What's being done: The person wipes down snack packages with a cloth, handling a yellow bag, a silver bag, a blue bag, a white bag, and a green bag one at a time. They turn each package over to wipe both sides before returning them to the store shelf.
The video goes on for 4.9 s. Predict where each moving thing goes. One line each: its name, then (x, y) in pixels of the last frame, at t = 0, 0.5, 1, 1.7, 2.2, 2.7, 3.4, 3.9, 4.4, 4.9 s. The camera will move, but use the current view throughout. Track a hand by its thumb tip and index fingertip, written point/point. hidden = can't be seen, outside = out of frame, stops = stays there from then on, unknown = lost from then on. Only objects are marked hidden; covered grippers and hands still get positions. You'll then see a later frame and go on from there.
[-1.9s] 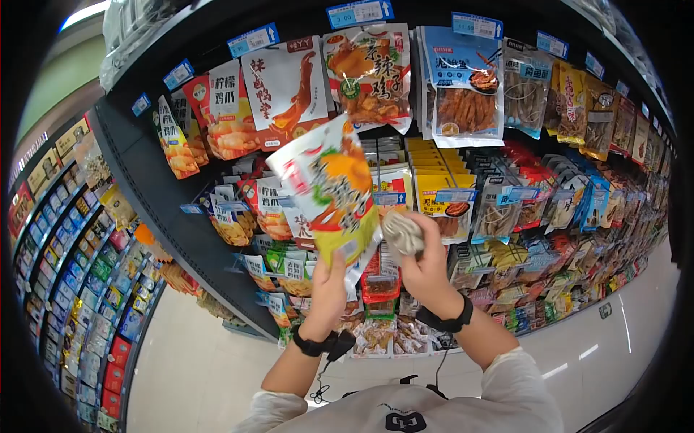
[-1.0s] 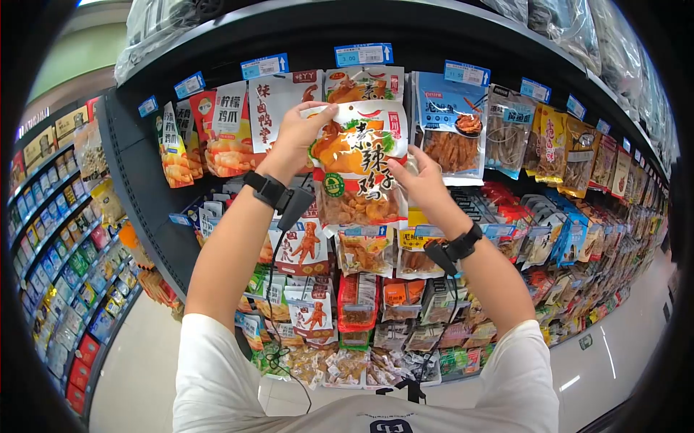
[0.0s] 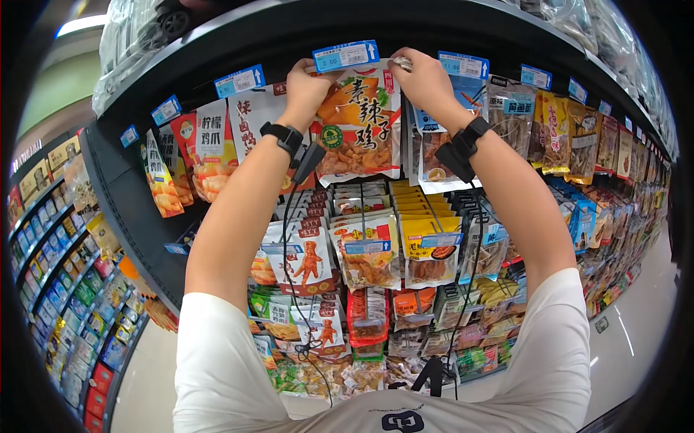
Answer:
white and red-brown snack bag: (256, 119) (256, 119) (256, 119) (256, 119) (256, 119) (256, 119) (256, 119) (256, 119) (256, 119) (233, 147)
crumpled gray cloth: (402, 64) (388, 62) (392, 91) hidden hidden hidden outside (387, 389) (295, 184) (283, 166)
left hand: (342, 68)/(325, 64) (341, 69)/(333, 65) (343, 94)/(312, 71) outside outside outside outside (237, 420)/(238, 419) (227, 207)/(218, 189) (252, 162)/(243, 155)
right hand: (393, 64)/(394, 60) (393, 69)/(391, 61) (396, 98)/(395, 80) outside/(473, 432) outside outside outside (387, 395)/(393, 384) (284, 183)/(298, 177) (273, 160)/(285, 155)

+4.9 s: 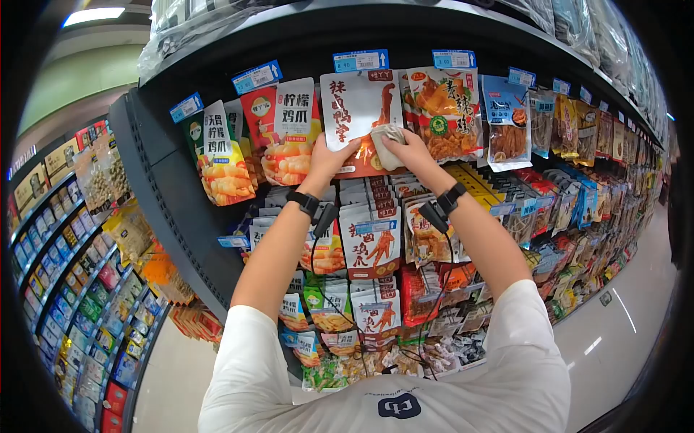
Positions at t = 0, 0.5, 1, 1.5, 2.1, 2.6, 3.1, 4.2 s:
white and red-brown snack bag: (361, 119) (368, 132) (371, 291) (371, 330) (370, 339) (368, 353) (369, 367) (385, 365)
crumpled gray cloth: (387, 145) (405, 158) (389, 318) (412, 314) (401, 325) (400, 340) (406, 342) (409, 329)
left hand: (356, 140)/(337, 134) (365, 160)/(360, 151) (369, 320)/(366, 316) (365, 355)/(362, 351) (363, 364)/(361, 359) (359, 379)/(358, 372) (357, 389)/(357, 381) (373, 364)/(375, 364)
right hand: (383, 138)/(384, 135) (401, 151)/(399, 151) (397, 317)/(397, 299) (400, 325)/(409, 310) (395, 331)/(402, 315) (396, 346)/(403, 330) (397, 347)/(405, 333) (408, 337)/(411, 323)

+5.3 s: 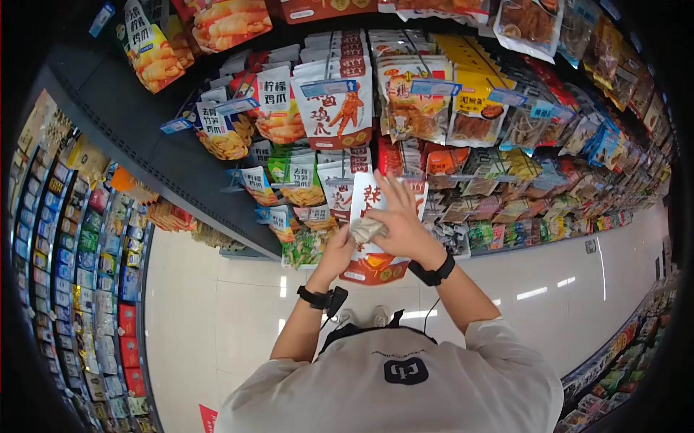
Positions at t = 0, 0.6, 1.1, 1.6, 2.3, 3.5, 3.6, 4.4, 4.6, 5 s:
white and red-brown snack bag: (382, 227) (379, 230) (366, 236) (371, 222) (342, 190) (306, 179) (310, 178) (303, 198) (307, 203) (301, 211)
crumpled gray cloth: (367, 231) (390, 189) (365, 201) (397, 161) (338, 185) (349, 221) (331, 245) (374, 215) (367, 208) (344, 233)
left hand: (355, 235)/(360, 228) (356, 228)/(361, 221) (350, 226)/(353, 220) (348, 222)/(354, 215) (316, 199)/(326, 190) (286, 200)/(304, 187) (286, 199)/(304, 187) (292, 213)/(306, 200) (298, 218)/(309, 205) (297, 225)/(310, 216)
right hand: (378, 228)/(374, 212) (399, 194)/(397, 178) (377, 204)/(370, 188) (393, 172)/(396, 155) (355, 190)/(350, 171) (358, 229)/(356, 208) (351, 240)/(342, 221) (378, 219)/(388, 207) (363, 217)/(371, 198) (360, 241)/(342, 234)

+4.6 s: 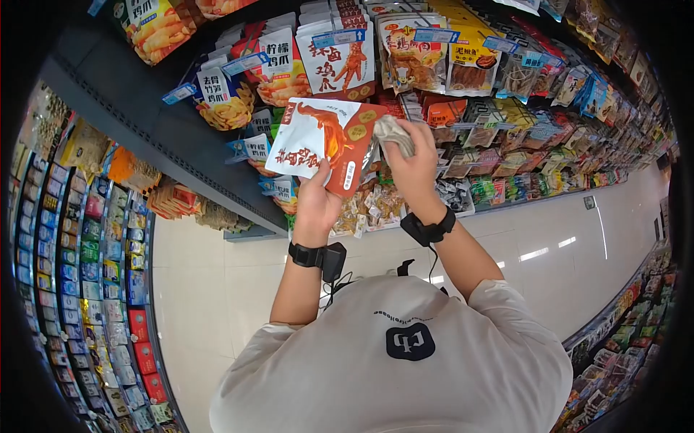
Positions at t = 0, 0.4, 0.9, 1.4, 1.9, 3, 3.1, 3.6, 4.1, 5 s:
white and red-brown snack bag: (329, 143) (323, 152) (338, 159) (332, 161) (328, 156) (400, 114) (405, 121) (365, 165) (380, 174) (387, 189)
crumpled gray cloth: (391, 136) (372, 163) (385, 159) (373, 173) (375, 173) hidden hidden (444, 142) (427, 123) (367, 156)
left hand: (321, 158)/(329, 147) (320, 165)/(331, 157) (331, 169)/(342, 161) (330, 170)/(339, 162) (333, 168)/(341, 159) (380, 184)/(377, 138) (376, 184)/(367, 143) (357, 172)/(355, 160) (371, 181)/(369, 171) (379, 187)/(371, 180)
right hand: (389, 146)/(395, 126) (387, 170)/(371, 163) (394, 161)/(381, 154) (388, 170)/(374, 163) (387, 177)/(373, 168) (388, 147)/(395, 132) (405, 144)/(405, 134) (429, 141)/(437, 124) (420, 128)/(429, 114) (385, 153)/(376, 134)

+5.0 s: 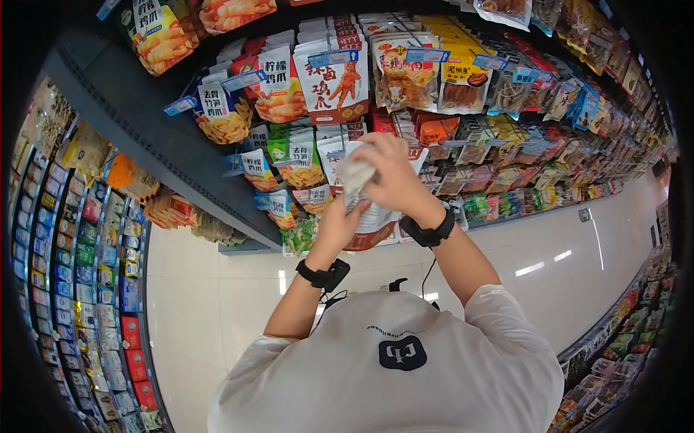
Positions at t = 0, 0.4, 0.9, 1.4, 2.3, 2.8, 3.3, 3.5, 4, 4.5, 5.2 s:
white and red-brown snack bag: (376, 206) (378, 198) (368, 177) (339, 156) (340, 168) (325, 165) (292, 175) (303, 171) (347, 115) (320, 51) outside
crumpled gray cloth: (356, 173) (376, 148) (380, 152) (320, 227) (398, 161) (374, 229) (351, 227) (367, 172) (386, 84) outside outside
left hand: (368, 204)/(361, 196) (362, 214)/(366, 206) (326, 195)/(350, 188) (291, 196)/(323, 182) (314, 190)/(342, 178) (323, 189)/(349, 176) (297, 201)/(323, 181) (313, 201)/(331, 181) (381, 155)/(358, 115) outside outside
right hand: (373, 170)/(364, 152) (387, 160)/(386, 135) (384, 175)/(377, 147) (339, 222)/(321, 201) (399, 181)/(394, 160) (388, 224)/(371, 216) (368, 222)/(353, 209) (370, 185)/(366, 163) (395, 117)/(387, 100) outside outside

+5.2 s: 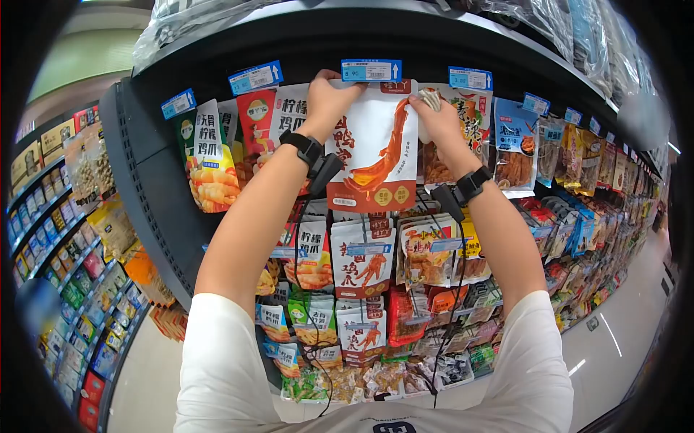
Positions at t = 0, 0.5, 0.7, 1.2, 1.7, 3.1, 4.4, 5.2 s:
crumpled gray cloth: (429, 101) (430, 93) (427, 96) (426, 91) (414, 108) (440, 402) (352, 236) (305, 151)
left hand: (363, 87)/(338, 78) (356, 83)/(344, 75) (364, 84)/(346, 83) (355, 80)/(345, 73) (362, 88)/(345, 80) outside (226, 284)/(227, 271) (266, 149)/(259, 151)
right hand: (411, 98)/(413, 104) (413, 93)/(419, 98) (411, 96)/(419, 101) (409, 90)/(420, 99) (407, 116)/(424, 110) (438, 395)/(440, 403) (342, 242)/(354, 221) (297, 143)/(303, 139)

